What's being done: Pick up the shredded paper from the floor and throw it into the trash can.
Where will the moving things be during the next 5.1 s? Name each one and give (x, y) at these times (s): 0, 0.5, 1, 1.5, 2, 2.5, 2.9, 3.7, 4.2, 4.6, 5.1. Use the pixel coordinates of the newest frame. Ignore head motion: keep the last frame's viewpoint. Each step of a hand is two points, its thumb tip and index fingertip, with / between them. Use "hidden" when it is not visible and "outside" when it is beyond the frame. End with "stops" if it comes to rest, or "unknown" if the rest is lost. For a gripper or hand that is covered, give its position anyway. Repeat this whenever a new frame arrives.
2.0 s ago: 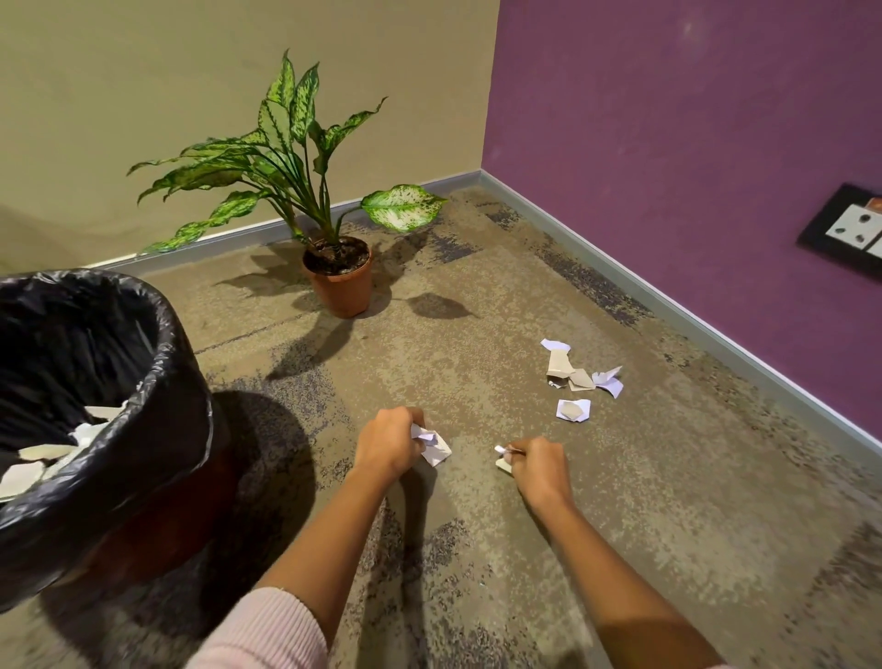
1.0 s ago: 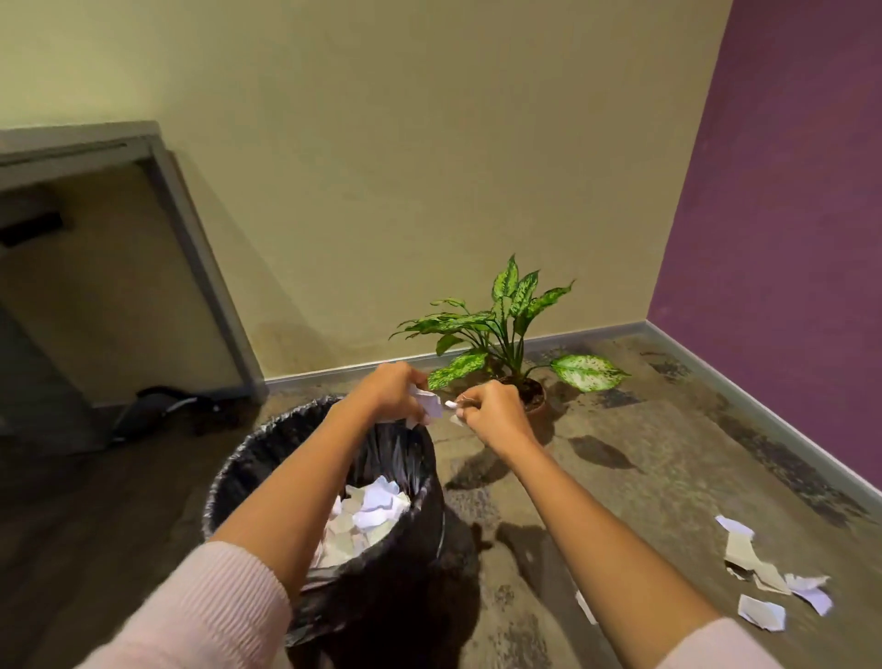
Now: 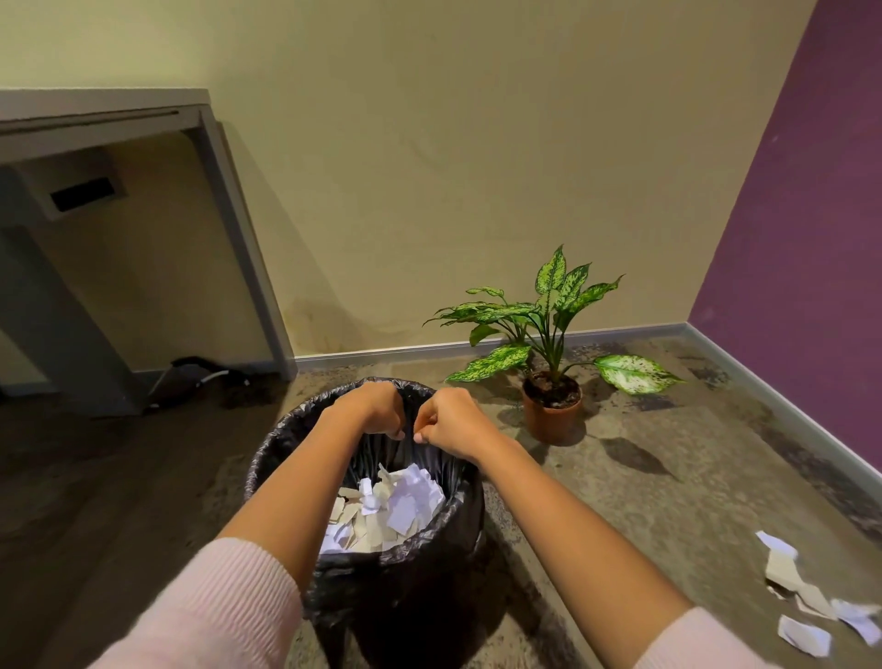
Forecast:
square paper scrap: (624, 612) (624, 612) (624, 612) (654, 614) (684, 617) (767, 625) (754, 622) (769, 653) (735, 640) (709, 630) (679, 618)
pile of torn paper scraps: (810, 596) (810, 596) (810, 596) (810, 596) (810, 596) (810, 601) (800, 599) (785, 634) outside outside (780, 663)
left hand: (396, 440)/(396, 430) (516, 430)/(504, 421) (649, 558)/(641, 539) (650, 638)/(642, 597) (683, 637)/(681, 603) (773, 619)/(783, 550) (757, 615)/(805, 558) (760, 636)/(764, 630) outside/(747, 666) (735, 659)/(730, 647) (660, 596)/(664, 585)
right hand: (418, 437)/(416, 437) (530, 437)/(528, 438) (692, 549)/(678, 546) outside (791, 659)/(802, 621) (788, 648)/(817, 577) (792, 652)/(800, 565) (798, 665)/(764, 640) outside outside/(756, 646) outside/(774, 642)

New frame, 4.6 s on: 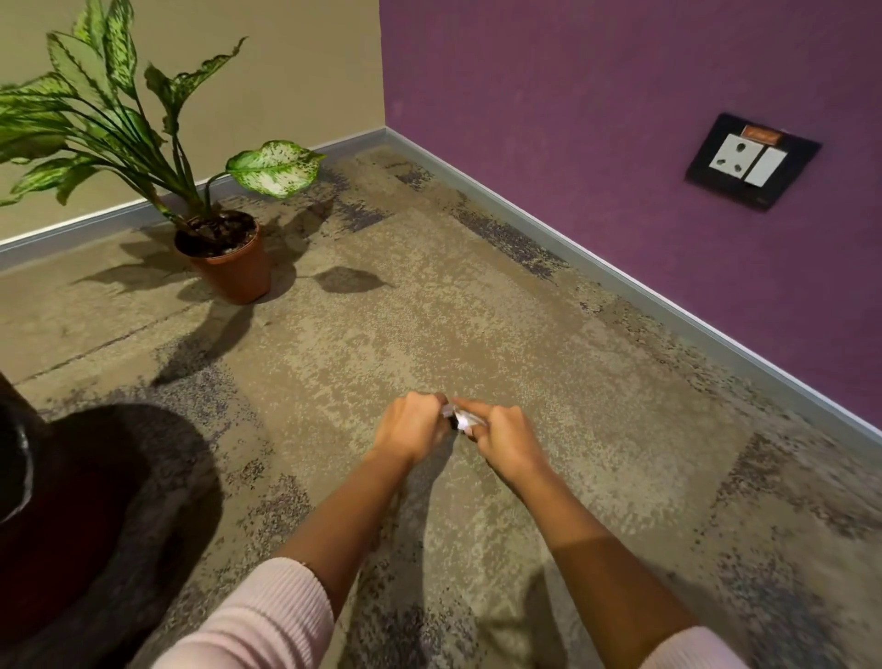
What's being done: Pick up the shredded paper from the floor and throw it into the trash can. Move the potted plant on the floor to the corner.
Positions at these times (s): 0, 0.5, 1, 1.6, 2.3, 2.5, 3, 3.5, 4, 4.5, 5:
square paper scrap: (422, 405) (391, 411) (316, 380) (34, 247) outside hidden hidden hidden hidden hidden hidden
pile of torn paper scraps: (463, 418) (475, 400) (431, 368) (169, 247) outside outside outside hidden hidden hidden hidden
left hand: (443, 417)/(440, 410) (373, 401)/(377, 389) (299, 365)/(307, 354) (19, 245)/(44, 234) outside outside outside outside (303, 304)/(289, 289) (382, 373)/(367, 348) (354, 348)/(333, 317)
right hand: (476, 431)/(456, 397) (479, 405)/(470, 386) (433, 371)/(424, 356) (174, 258)/(174, 249) outside outside outside (41, 240)/(54, 248) (361, 302)/(362, 293) (416, 379)/(415, 360) (397, 349)/(400, 334)

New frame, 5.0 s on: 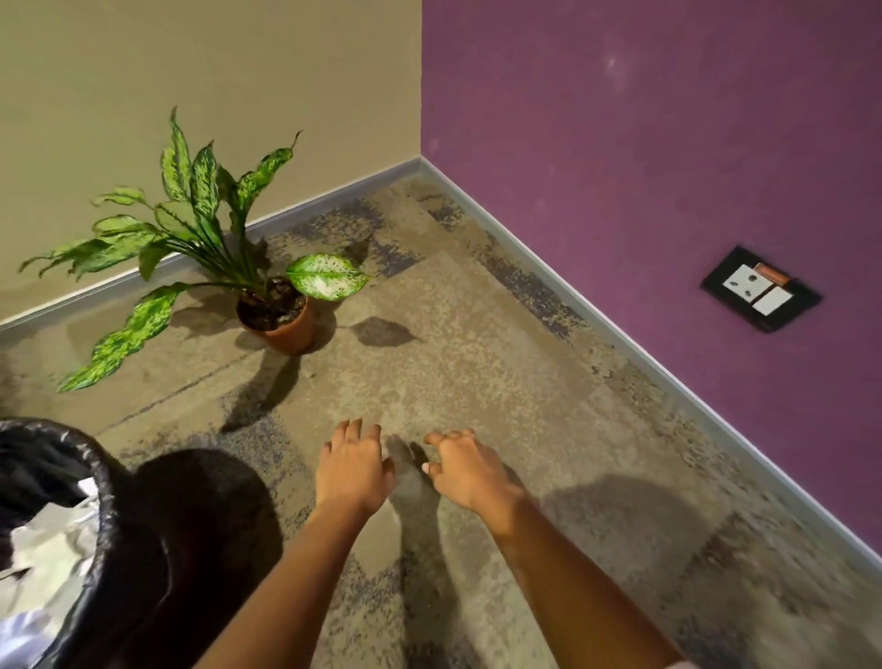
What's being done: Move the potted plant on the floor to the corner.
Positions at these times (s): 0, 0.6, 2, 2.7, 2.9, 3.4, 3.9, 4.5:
potted plant with variegated leaves: (256, 283) (256, 283) (256, 283) (252, 287) (251, 290) (279, 279) (364, 218) (398, 189)
left hand: (392, 453)/(375, 418) (360, 391)/(333, 364) (287, 331)/(293, 334) (236, 328)/(267, 320) (232, 331)/(263, 325) (241, 322)/(278, 314) (313, 237)/(358, 244) (379, 215)/(390, 219)
right hand: (427, 459)/(430, 437) (392, 359)/(397, 341) (345, 282)/(339, 287) (286, 269)/(290, 280) (291, 276)/(290, 282) (334, 288)/(333, 293) (409, 235)/(406, 239) (429, 193)/(424, 194)

